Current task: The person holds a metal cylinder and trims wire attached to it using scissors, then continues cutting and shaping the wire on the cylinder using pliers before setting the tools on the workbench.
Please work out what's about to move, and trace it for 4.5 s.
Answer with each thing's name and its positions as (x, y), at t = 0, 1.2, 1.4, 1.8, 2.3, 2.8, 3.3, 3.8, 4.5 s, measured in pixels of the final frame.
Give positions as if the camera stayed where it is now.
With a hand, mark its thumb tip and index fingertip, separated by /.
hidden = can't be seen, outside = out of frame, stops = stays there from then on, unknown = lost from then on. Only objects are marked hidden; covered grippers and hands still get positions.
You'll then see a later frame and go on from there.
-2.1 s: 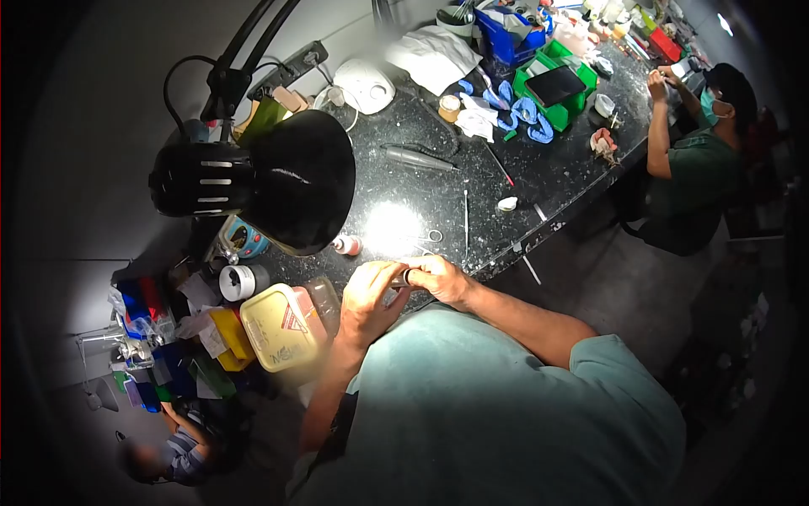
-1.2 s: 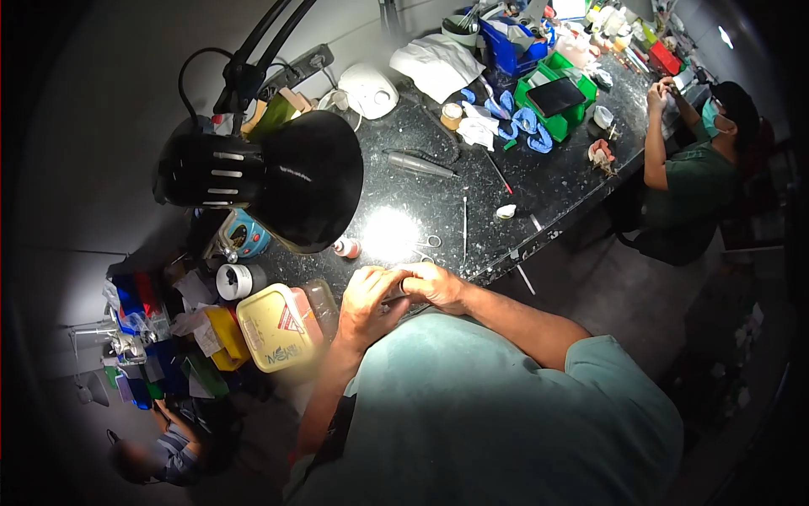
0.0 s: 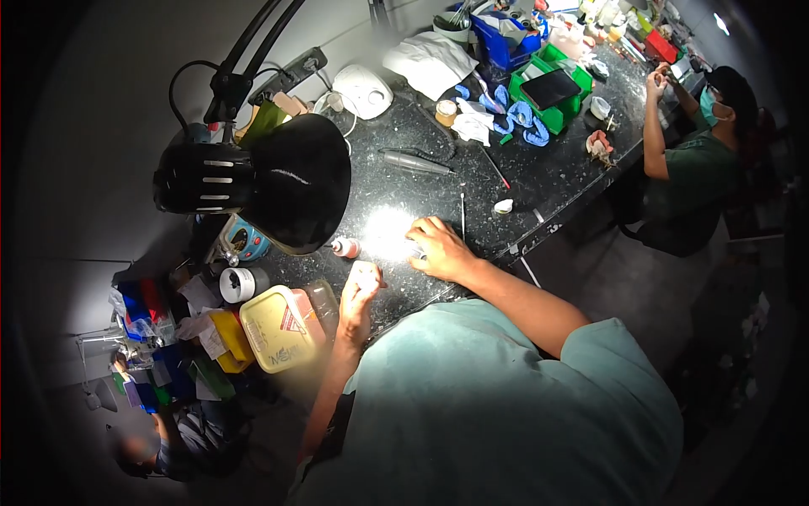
small silver metal cylinder: hidden hidden hidden hidden (370, 269) (340, 278) (354, 269) (348, 269) (364, 270)
steel scissors: (416, 248) (436, 304) (446, 307) (450, 304) (430, 273) (400, 296) (398, 270) (408, 261) (410, 283)
left hand: (371, 286)/(377, 279) (360, 281)/(367, 286) (370, 281)/(375, 286) (359, 277)/(370, 274) (381, 274)/(379, 259) (363, 270)/(373, 271) (368, 258)/(372, 265) (368, 271)/(357, 262) (369, 271)/(362, 258)
right hand: (413, 258)/(408, 237) (455, 309)/(437, 310) (463, 321)/(446, 313) (474, 316)/(467, 307) (433, 316)/(451, 286) (429, 285)/(411, 294) (415, 290)/(413, 262) (412, 291)/(418, 263) (418, 313)/(446, 293)

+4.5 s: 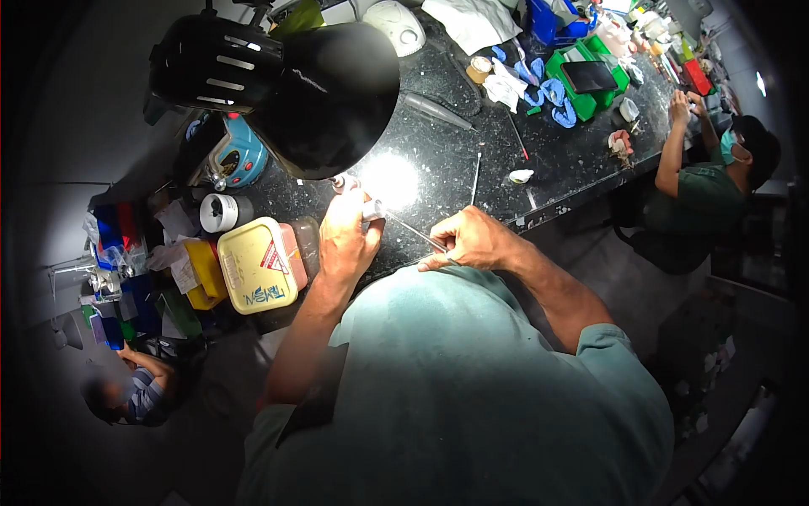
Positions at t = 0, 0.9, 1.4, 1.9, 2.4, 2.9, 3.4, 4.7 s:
small silver metal cylinder: (372, 211) (374, 227) (374, 237) (374, 219) (381, 218) (367, 260) (389, 240) (366, 225)
steel scissors: (420, 234) (423, 243) (430, 248) (432, 229) (435, 238) (433, 266) (430, 248) (419, 238)
left hand: (375, 214)/(372, 198) (390, 236)/(381, 235) (390, 260)/(370, 257) (396, 227)/(375, 197) (382, 233)/(380, 210) (335, 265)/(371, 274) (373, 243)/(388, 246) (359, 221)/(372, 232)
right hand: (425, 268)/(457, 252) (434, 285)/(468, 259) (447, 298)/(479, 258) (447, 272)/(481, 245) (441, 292)/(477, 255) (463, 312)/(487, 276) (442, 306)/(469, 259) (437, 286)/(449, 252)

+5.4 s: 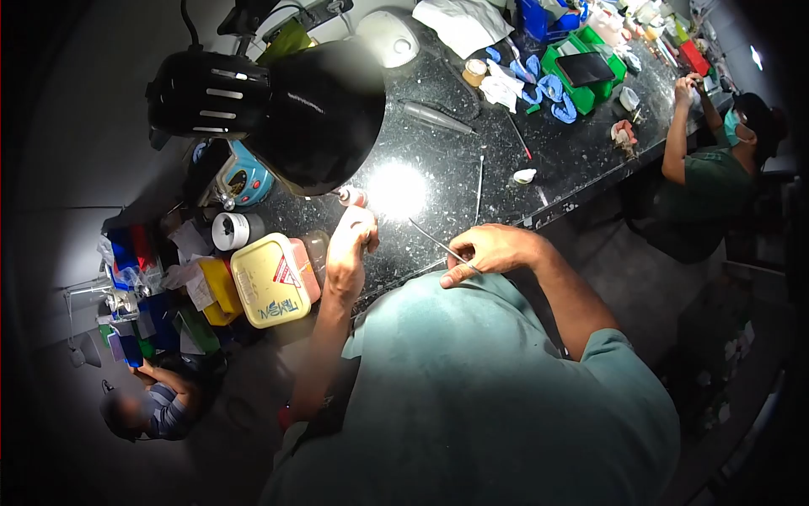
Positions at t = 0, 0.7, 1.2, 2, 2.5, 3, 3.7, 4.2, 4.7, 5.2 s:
small silver metal cylinder: (375, 234) (381, 233) (369, 251) (370, 239) (369, 240) (365, 238) (366, 236) (363, 240) (368, 229) (370, 235)
steel scissors: (440, 245) (421, 245) (429, 252) (410, 246) (419, 246) (412, 248) (420, 245) (416, 245) stops
left hand: (363, 228)/(370, 232) (389, 240)/(387, 228) (351, 245)/(385, 255) (376, 248)/(382, 238) (360, 240)/(369, 227) (374, 250)/(368, 226) (354, 230)/(371, 227) (340, 227)/(369, 245) (379, 238)/(367, 219) (381, 243)/(375, 228)
right hand: (447, 288)/(463, 269) (429, 295)/(449, 266) (445, 293)/(473, 263) (417, 301)/(437, 262) (424, 289)/(456, 263) (415, 304)/(442, 267) (425, 301)/(444, 257) (421, 293)/(455, 262) (422, 297)/(427, 255) (413, 288)/(442, 258)

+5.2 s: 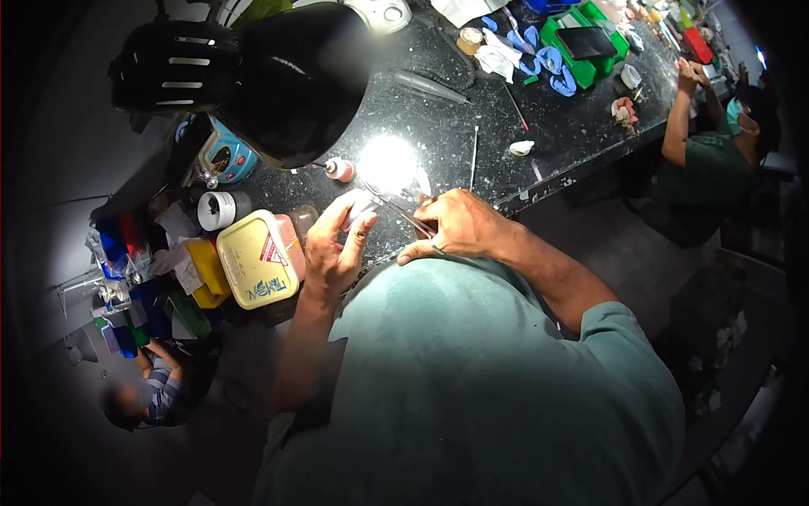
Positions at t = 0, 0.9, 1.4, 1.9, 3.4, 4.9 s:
small silver metal cylinder: (358, 209) (354, 219) (363, 230) (373, 226) (356, 219) (359, 205)
steel scissors: (404, 214) (431, 212) (432, 214) (431, 212) (407, 220) (402, 214)
left hand: (370, 217)/(363, 201) (355, 220)/(365, 224) (363, 225)/(369, 235) (349, 207)/(376, 204) (344, 204)/(369, 224) (352, 203)/(367, 200)
right hand: (404, 265)/(435, 232) (423, 254)/(447, 239) (424, 253)/(447, 240) (423, 252)/(444, 240) (408, 264)/(436, 232) (408, 269)/(425, 228)

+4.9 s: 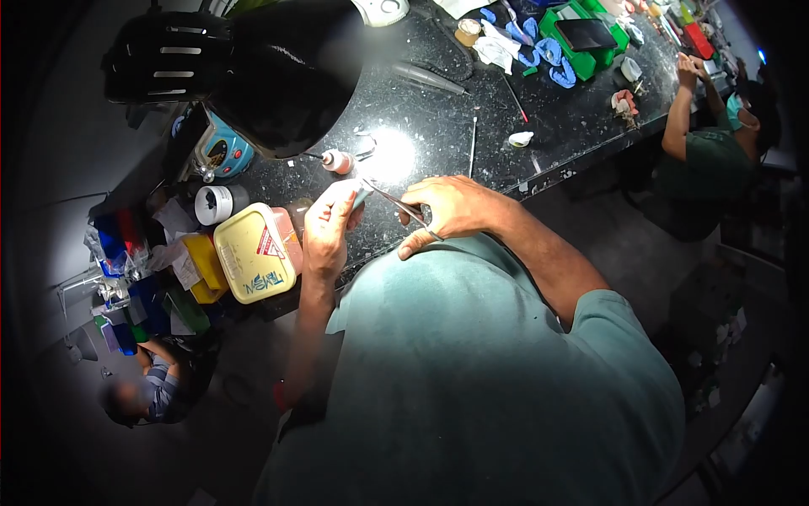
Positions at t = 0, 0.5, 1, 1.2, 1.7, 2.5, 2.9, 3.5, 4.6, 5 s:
small silver metal cylinder: (355, 196) (345, 205) (348, 198) (352, 200) (349, 193) (357, 196) (343, 202) (349, 199) (339, 191) (338, 197)
steel scissors: (399, 205) (398, 208) (393, 207) (391, 203) (390, 200) (386, 196) (391, 203) (387, 202) (386, 200) (379, 197)
left hand: (348, 193)/(364, 191) (331, 190)/(349, 217) (364, 201)/(355, 180) (368, 205)/(359, 187) (355, 199)/(357, 186) (353, 193)/(365, 194) (323, 185)/(353, 200) (365, 205)/(354, 185) (352, 196)/(343, 173) (348, 200)/(344, 182)
right hand: (405, 260)/(423, 219) (403, 254)/(435, 223) (394, 262)/(416, 231) (391, 259)/(420, 228) (397, 248)/(428, 222) (392, 253)/(417, 222) (396, 252)/(430, 227) (391, 261)/(407, 226) (389, 259)/(408, 227) (380, 252)/(411, 223)

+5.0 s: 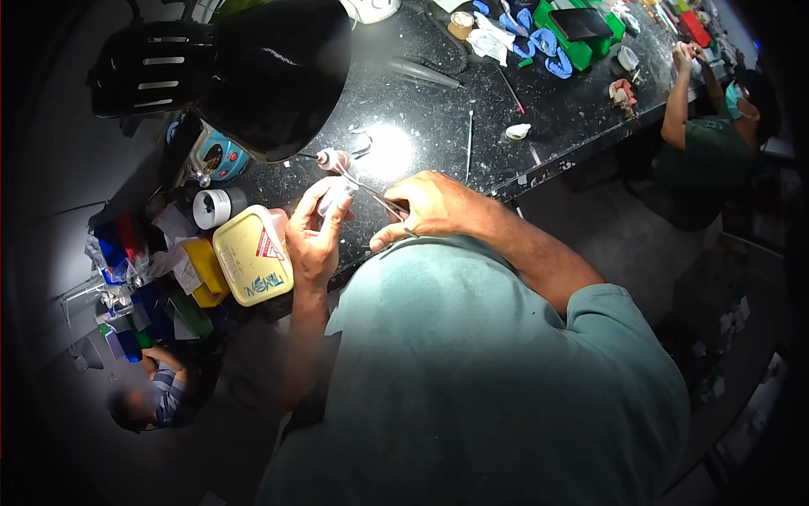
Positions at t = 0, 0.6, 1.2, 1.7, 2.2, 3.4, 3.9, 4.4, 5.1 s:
small silver metal cylinder: (334, 197) (330, 193) (334, 200) (326, 197) (305, 204) (268, 243) (270, 282) (261, 313) hidden
steel scissors: (375, 196) (377, 205) (376, 202) (374, 201) (407, 192) (381, 167) (371, 157) (382, 153) (372, 168)
left hand: (344, 200)/(339, 182) (327, 192)/(336, 187) (349, 207)/(342, 185) (333, 198)/(338, 187) (291, 190)/(315, 222) (249, 243)/(275, 240) (266, 270)/(271, 269) (272, 310)/(276, 319) (279, 309)/(283, 323)
right hand: (378, 252)/(408, 220) (384, 253)/(414, 228) (371, 257)/(408, 230) (376, 248)/(412, 222) (392, 229)/(429, 214) (404, 188)/(400, 140) (395, 185)/(395, 133) (396, 173)/(404, 118) (404, 215)/(414, 182)

